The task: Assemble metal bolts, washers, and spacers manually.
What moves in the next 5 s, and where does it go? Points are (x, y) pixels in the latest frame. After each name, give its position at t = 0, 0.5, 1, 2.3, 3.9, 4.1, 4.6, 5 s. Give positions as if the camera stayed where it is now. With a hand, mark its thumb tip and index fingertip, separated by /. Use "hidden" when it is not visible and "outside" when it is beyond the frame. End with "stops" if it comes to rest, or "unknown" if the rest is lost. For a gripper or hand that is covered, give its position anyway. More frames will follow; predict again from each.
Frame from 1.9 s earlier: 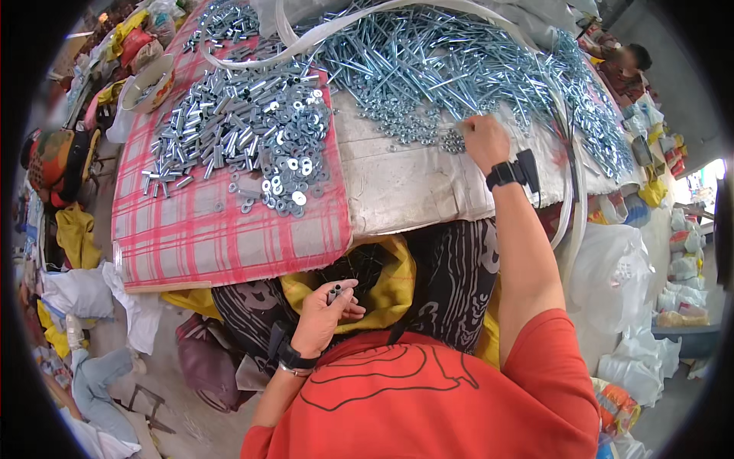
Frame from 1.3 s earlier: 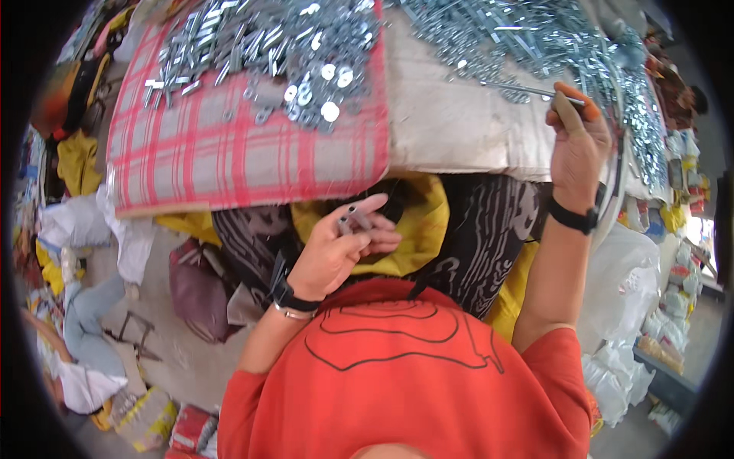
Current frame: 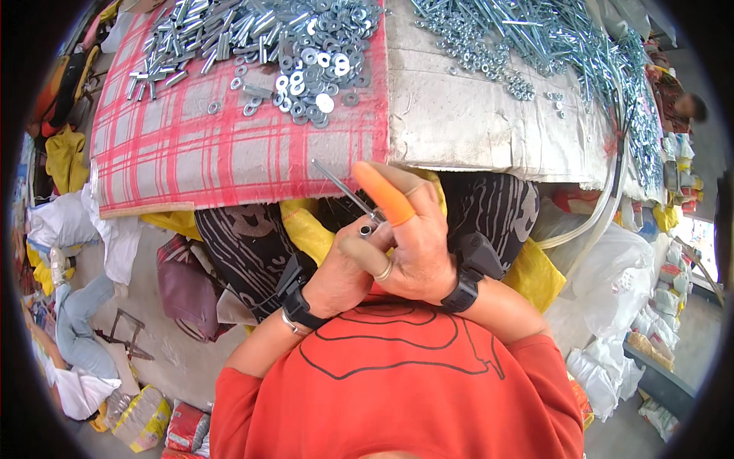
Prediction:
long steel bolt: (344, 187) (343, 174) (356, 180) (385, 185) (328, 103) (395, 91) (365, 45) (354, 45)
metal spacer tube: (377, 217) (354, 212) (363, 235) hidden hidden hidden hidden hidden
metal spacer tube: (366, 231) (344, 222) (347, 222) (361, 219) (320, 164) (353, 139) (343, 93) (337, 94)
flat steel washer: hidden hidden hidden (376, 205) (332, 142) (368, 122) (350, 78) (342, 80)
red plaid mat: (243, 120) (243, 120) (243, 120) (243, 120) (255, 102) (253, 97) (259, 90) (241, 100)
left hand: (395, 231)/(408, 225) (363, 219)/(369, 227) (367, 220)/(376, 203) (381, 218)/(388, 197) (349, 161)/(358, 149) (366, 136)/(370, 113) (358, 97)/(354, 86) (349, 95)/(340, 99)
right hand: (353, 236)/(363, 171) (452, 75)/(456, 67) (373, 110)/(367, 96) (471, 72)/(475, 63) (400, 82)/(393, 70) (397, 85)/(389, 66) (404, 87)/(384, 71) (379, 25)/(375, 22)

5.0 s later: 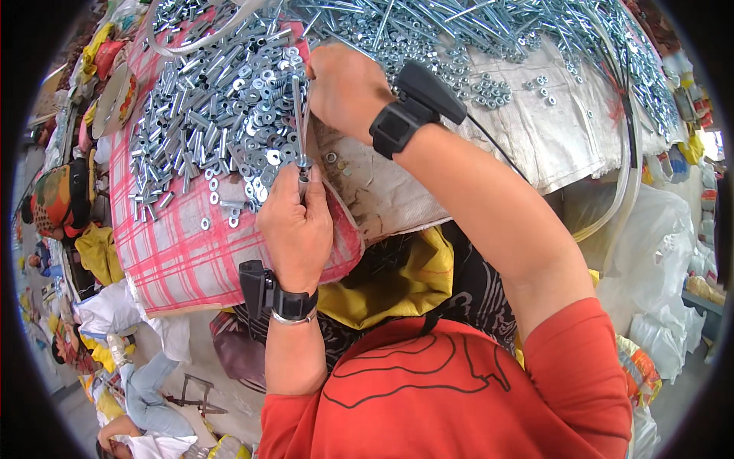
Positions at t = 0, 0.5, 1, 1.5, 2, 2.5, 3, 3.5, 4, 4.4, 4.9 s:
long steel bolt: (299, 122) (307, 119) (310, 120) (387, 204) (421, 246) (421, 257) (395, 238) (401, 239) (405, 240) (405, 250) (416, 267)
metal spacer tube: (303, 179) (323, 206) (343, 233) (363, 259) (374, 277) (384, 292) (371, 287) (378, 284) (373, 280) (372, 287) (371, 296)
flat steel washer: (303, 163) (310, 160) (342, 199) (374, 238) (401, 275) (399, 279) (385, 274) (390, 272) (381, 269) (376, 274) (389, 283)
small hex nut: hidden hidden hidden hidden hidden hidden hidden hidden (436, 222) (438, 237) (432, 265)
left hand: (315, 176)/(308, 182) (319, 171)/(312, 174) (319, 170)/(310, 173) (377, 253)/(377, 234) (400, 287)/(405, 272) (400, 291)/(401, 276) (391, 289)/(396, 272) (396, 286)/(400, 271) (381, 278)/(379, 263) (373, 284)/(372, 268) (380, 295)/(380, 279)
right hand: (323, 80)/(319, 77) (331, 72)/(329, 70) (346, 155)/(337, 149) (455, 151)/(450, 136) (463, 236)/(454, 224) (437, 263)/(424, 251) (437, 141)/(437, 126) (446, 113)/(447, 97) (440, 235)/(431, 215) (445, 252)/(438, 229) (440, 278)/(434, 252)

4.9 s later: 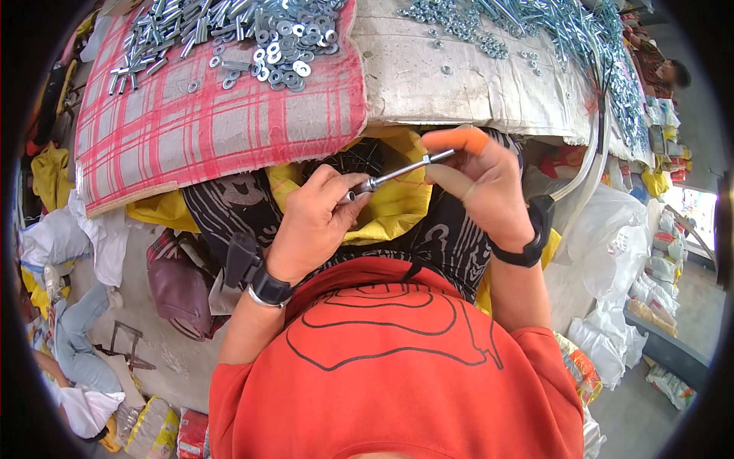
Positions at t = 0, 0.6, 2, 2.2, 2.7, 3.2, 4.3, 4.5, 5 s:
long steel bolt: (403, 171) (355, 136) hidden hidden hidden hidden hidden hidden hidden
long steel bolt: hidden hidden hidden hidden (459, 30) (381, 184) (330, 149) (333, 142) (336, 149)
metal spacer tube: (349, 197) (339, 169) hidden hidden (321, 113) (321, 168) (371, 198) (354, 196) hidden
flat steel washer: (370, 185) (351, 152) hidden hidden hidden hidden hidden hidden hidden
small hex nut: (427, 160) (354, 140) hidden hidden hidden hidden hidden hidden hidden
left hand: (358, 198)/(362, 178) (359, 177)/(356, 177) (380, 85)/(383, 52) (384, 89)/(386, 54) (340, 111)/(344, 90) (288, 145)/(348, 137) (360, 176)/(379, 176) (355, 174)/(371, 168) (355, 179)/(366, 171)
right hand: (432, 174)/(430, 147) (421, 158)/(372, 128) (423, 8)/outside outside (462, 26)/(446, 18) (425, 198)/(417, 176) (432, 88)/(439, 69) (440, 73)/(447, 68) (354, 73)/(354, 66)

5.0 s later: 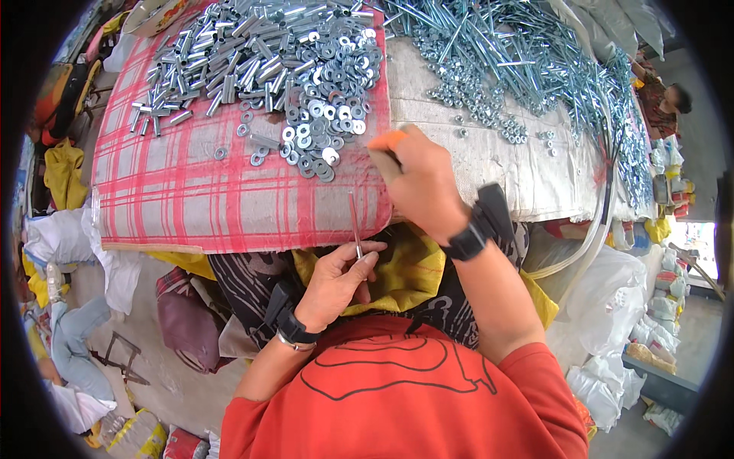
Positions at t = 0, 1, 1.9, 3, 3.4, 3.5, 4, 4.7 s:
long steel bolt: (356, 226) (399, 243) (401, 248) (411, 234) (339, 196) (377, 236) (424, 242) hidden
flat steel washer: hidden (380, 253) (381, 259) (354, 239) (342, 229) (371, 254) hidden hidden
small hex nut: hidden hidden (427, 236) (365, 226) (341, 222) (374, 246) hidden hidden
crumpled white bag: hidden (238, 342) (238, 342) (238, 342) (238, 342) (238, 342) (238, 342) (271, 326)
left hand: (372, 258)/(382, 248) (378, 258)/(385, 243) (376, 265)/(384, 247) (385, 280)/(380, 279) (362, 256)/(357, 259) (371, 274)/(368, 276) (399, 281)/(382, 277) (289, 334)/(272, 319)
right hand: (379, 158)/(379, 150) (428, 232)/(420, 223) (431, 245)/(427, 228) (382, 276)/(369, 244) (451, 268)/(392, 251) (433, 264)/(390, 250) (395, 257)/(403, 252) (397, 283)/(392, 266)

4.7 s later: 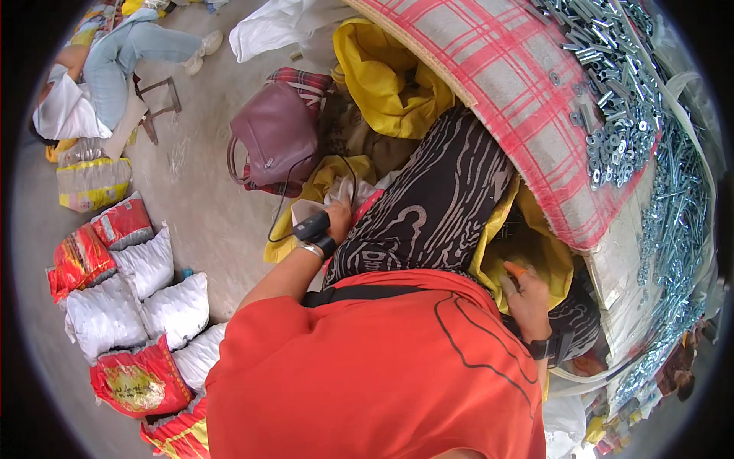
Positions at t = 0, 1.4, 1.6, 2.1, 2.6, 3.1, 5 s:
empty yellow woven sack: (315, 195) (315, 195) (315, 195) (315, 195) (314, 188) (327, 182) (381, 156)
crumpled white bag: (338, 201) (334, 213) (336, 208) (343, 215) (330, 241) stops
left hand: (345, 221)/(344, 196) (314, 213)/(295, 187) (333, 225)/(307, 188) (332, 236)/(326, 213) (297, 229)/(268, 209) (311, 228)/(304, 223) (331, 165)/(330, 147)

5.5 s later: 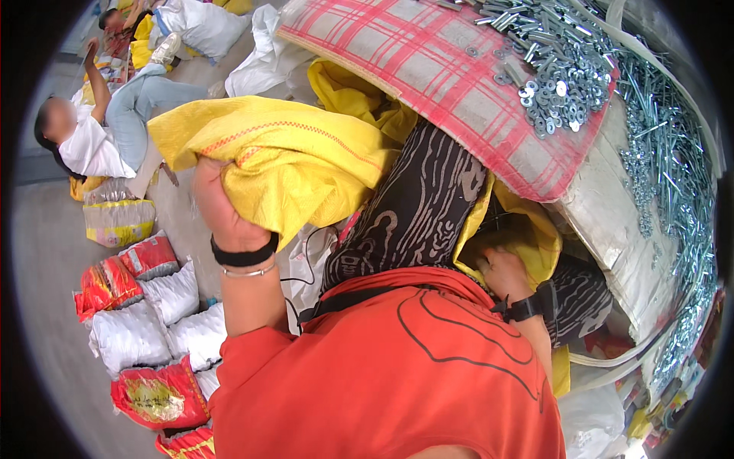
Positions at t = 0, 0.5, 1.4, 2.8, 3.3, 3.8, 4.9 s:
empty yellow woven sack: (287, 155) (198, 60) (681, 124) (678, 126) (683, 250) (679, 208) (687, 190)
right hand: (479, 262)/(484, 258) (471, 255)/(494, 214) unknown

